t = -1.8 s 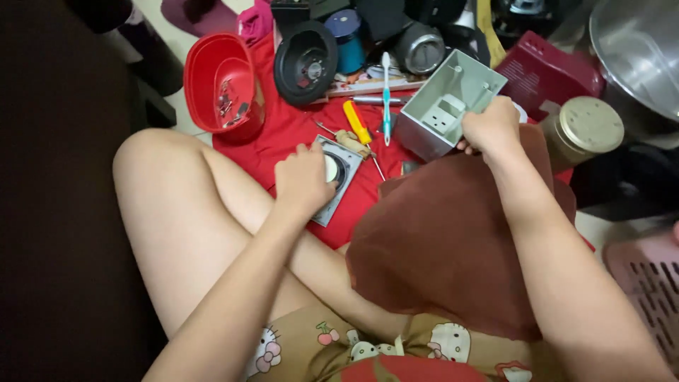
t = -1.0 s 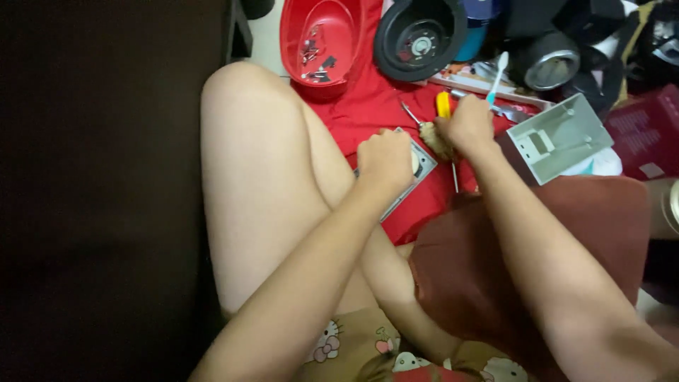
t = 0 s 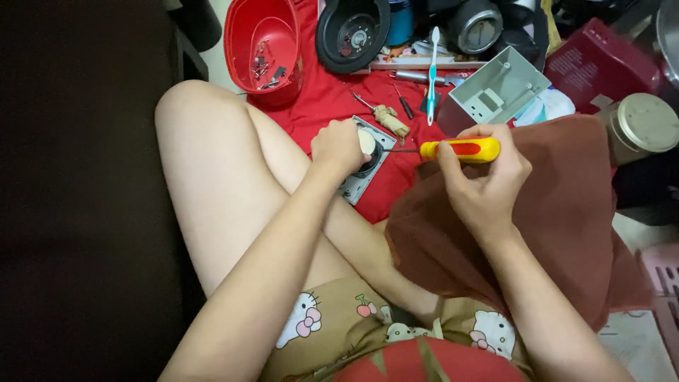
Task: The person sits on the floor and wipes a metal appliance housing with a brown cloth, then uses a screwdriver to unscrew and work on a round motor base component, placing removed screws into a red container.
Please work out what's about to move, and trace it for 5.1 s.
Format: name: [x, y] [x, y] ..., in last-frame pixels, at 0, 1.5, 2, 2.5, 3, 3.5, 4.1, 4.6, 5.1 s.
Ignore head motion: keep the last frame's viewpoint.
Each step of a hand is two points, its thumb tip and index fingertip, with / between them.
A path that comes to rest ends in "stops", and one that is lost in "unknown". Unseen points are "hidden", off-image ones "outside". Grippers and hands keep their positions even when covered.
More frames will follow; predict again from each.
yellow and red screwdriver: [446, 150] hidden [367, 158] [377, 157] [388, 157] [390, 146] [369, 157] [372, 152] [381, 143]
grey plate with round motor-like speaker: [362, 157] [356, 163] [350, 163] [352, 150] stops
left hand: [366, 160]/[349, 137] [358, 160]/[347, 143] [355, 161]/[354, 151] [374, 172]/[375, 167] [389, 169]/[390, 150] [384, 167]/[379, 149] [375, 168]/[380, 137] [377, 163]/[374, 145] [381, 162]/[378, 133]
right hand: [444, 144]/[465, 139] [364, 171]/[384, 167] [354, 164]/[368, 153] [362, 148]/[385, 136] [389, 165]/[388, 144] [373, 142]/[419, 141] [394, 162]/[377, 144] [386, 159]/[384, 135] [375, 143]/[407, 127]

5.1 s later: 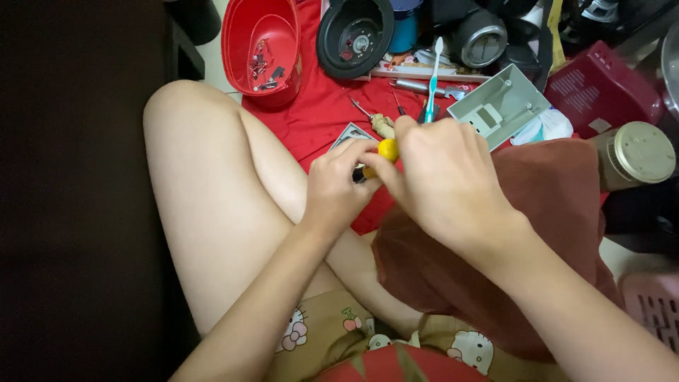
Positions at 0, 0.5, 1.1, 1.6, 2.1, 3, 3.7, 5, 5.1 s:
yellow and red screwdriver: [380, 157] [373, 156] [374, 162] [380, 158] [381, 171] [385, 154] [389, 160] [492, 155] [491, 156]
grey plate with round motor-like speaker: [349, 157] [347, 155] [350, 156] [350, 156] [350, 155] [348, 156] [353, 155] [363, 151] [361, 152]
left hand: [379, 175]/[378, 147] [369, 173]/[369, 150] [380, 174]/[373, 144] [386, 177]/[378, 152] [390, 183]/[382, 159] [376, 178]/[375, 155] [378, 186]/[359, 165] [364, 180]/[365, 179] [365, 179]/[366, 180]
right hand: [373, 159]/[407, 144] [381, 172]/[389, 151] [399, 164]/[384, 154] [397, 169]/[404, 153] [389, 156]/[421, 149] [376, 168]/[396, 144] [374, 166]/[388, 145] [474, 150]/[477, 158] [470, 151]/[474, 158]

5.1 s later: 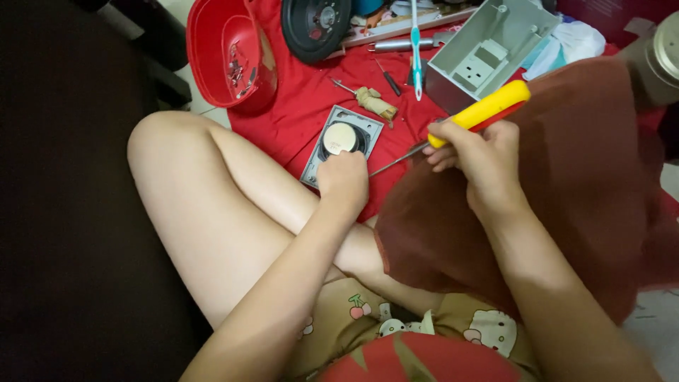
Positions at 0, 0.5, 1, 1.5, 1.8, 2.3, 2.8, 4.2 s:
yellow and red screwdriver: [458, 125] [459, 122] [461, 120] [460, 124] [472, 122] [465, 135] [462, 136] [425, 159]
grey plate with round motor-like speaker: [341, 146] [338, 147] [339, 146] [341, 148] [348, 159] [348, 159] [348, 159] [346, 171]
left hand: [349, 173]/[352, 173] [347, 171]/[350, 175] [354, 178]/[351, 177] [355, 174]/[346, 174] [321, 157]/[314, 158] [257, 92]/[223, 89] [286, 112]/[248, 92] [357, 186]/[349, 154]
right hand: [434, 126]/[442, 131] [431, 127]/[439, 131] [434, 128]/[439, 131] [436, 125]/[444, 128] [450, 121]/[463, 127] [445, 134]/[456, 137] [444, 134]/[453, 138] [395, 155]/[411, 154]

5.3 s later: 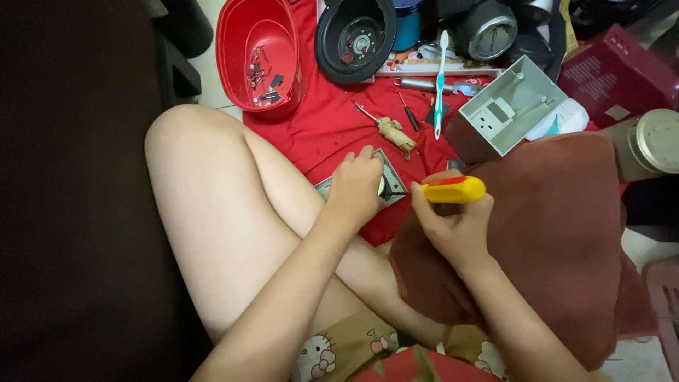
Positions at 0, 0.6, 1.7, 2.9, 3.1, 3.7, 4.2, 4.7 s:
yellow and red screwdriver: [441, 191] [439, 177] [427, 181] [432, 177] [433, 177] [427, 173] [425, 179] [426, 190]
left hand: [377, 204]/[374, 166] [395, 196]/[393, 173] [414, 191]/[411, 187] [420, 196]/[417, 171] [422, 192]/[416, 171] [418, 185]/[417, 166] [419, 190]/[416, 163] [421, 200]/[419, 182]
right hand: [410, 188]/[425, 185] [414, 164]/[438, 170] [403, 181]/[420, 170] [455, 205]/[419, 183] [424, 188]/[447, 174] [416, 183]/[450, 178] [451, 194]/[431, 161] [452, 210]/[419, 182]

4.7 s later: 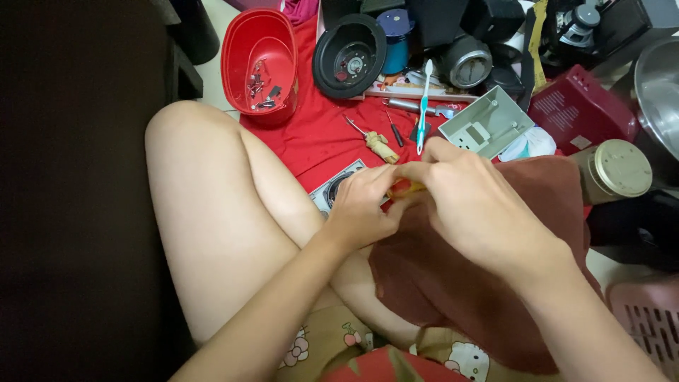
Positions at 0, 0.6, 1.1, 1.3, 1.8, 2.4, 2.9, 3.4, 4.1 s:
yellow and red screwdriver: [406, 188] [407, 182] [411, 178] [412, 179] [416, 181] [456, 180] [490, 177] [495, 175] [498, 179]
grey plate with round motor-like speaker: [344, 193] [345, 194] [345, 193] [346, 194] [346, 195] [359, 193] stops
left hand: [403, 200]/[402, 182] [413, 194]/[405, 170] [415, 195]/[400, 174] [411, 192]/[405, 167] [411, 197]/[406, 171] [374, 195]/[374, 169] [385, 200]/[382, 187] [379, 193]/[378, 188] [376, 200]/[380, 176]
right hand: [429, 206]/[400, 180] [434, 193]/[409, 168] [412, 186]/[437, 184] [452, 187]/[417, 161] [428, 198]/[418, 168] [424, 178]/[435, 169] [460, 168]/[465, 165] [469, 167]/[472, 168] [484, 162]/[485, 165]

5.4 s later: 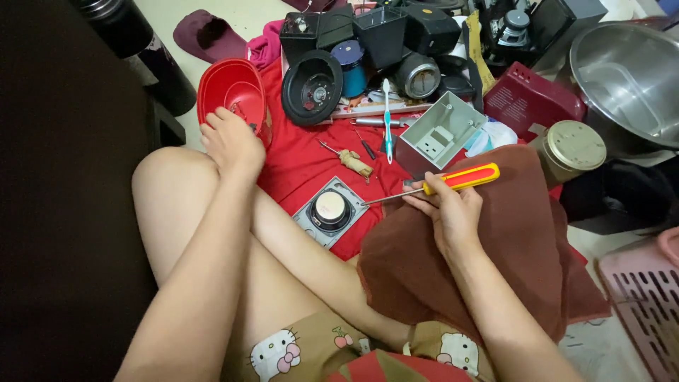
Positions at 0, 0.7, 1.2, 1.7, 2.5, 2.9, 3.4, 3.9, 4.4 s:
yellow and red screwdriver: [443, 185] [443, 183] [440, 179] [405, 189] [398, 194] [376, 195] [372, 188] [354, 186] [362, 181]
grey plate with round motor-like speaker: [330, 211] [334, 210] [331, 206] [327, 210] [327, 210] [327, 211] [323, 210] [312, 212] [314, 210]
left hand: [247, 126]/[228, 118] [351, 203]/[321, 200] [336, 220]/[326, 190] [342, 223]/[330, 191] [336, 219]/[331, 191] [340, 222]/[331, 193] [351, 220]/[339, 196] [362, 207]/[353, 191] [364, 204]/[363, 198]
right hand: [430, 169]/[433, 175] [432, 168]/[437, 172] [413, 171]/[420, 171] [373, 191]/[382, 188] [370, 196]/[377, 196] [358, 204]/[361, 199] [356, 178]/[390, 185] [352, 197]/[350, 185] [346, 186]/[353, 184]

